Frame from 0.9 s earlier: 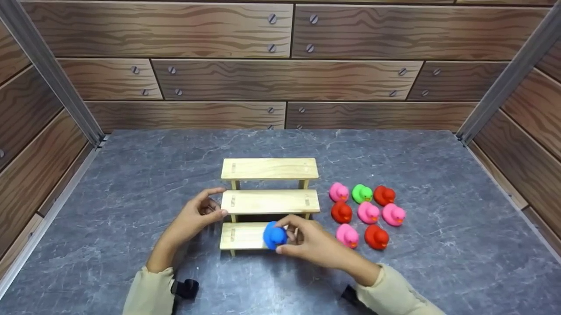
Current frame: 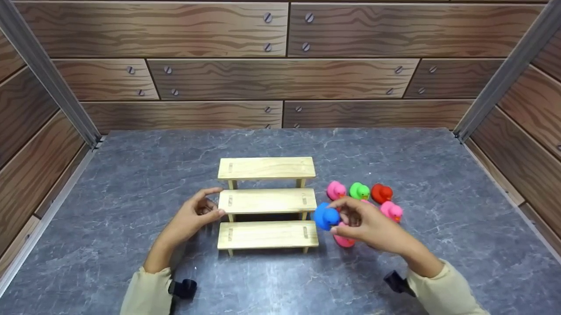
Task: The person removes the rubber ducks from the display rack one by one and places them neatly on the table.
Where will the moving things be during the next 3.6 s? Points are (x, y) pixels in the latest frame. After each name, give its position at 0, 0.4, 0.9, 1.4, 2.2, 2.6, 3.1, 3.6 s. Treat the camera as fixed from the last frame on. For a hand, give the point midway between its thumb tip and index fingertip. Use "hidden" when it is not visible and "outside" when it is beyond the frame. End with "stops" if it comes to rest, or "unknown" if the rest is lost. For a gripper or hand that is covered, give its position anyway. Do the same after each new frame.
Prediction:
blue rubber duck: (326, 216) (351, 213) (372, 214) (392, 213) (402, 226) (401, 231) (402, 234) (401, 235)
right hand: (335, 224) (359, 220) (380, 221) (399, 218) (409, 231) (408, 235) stops

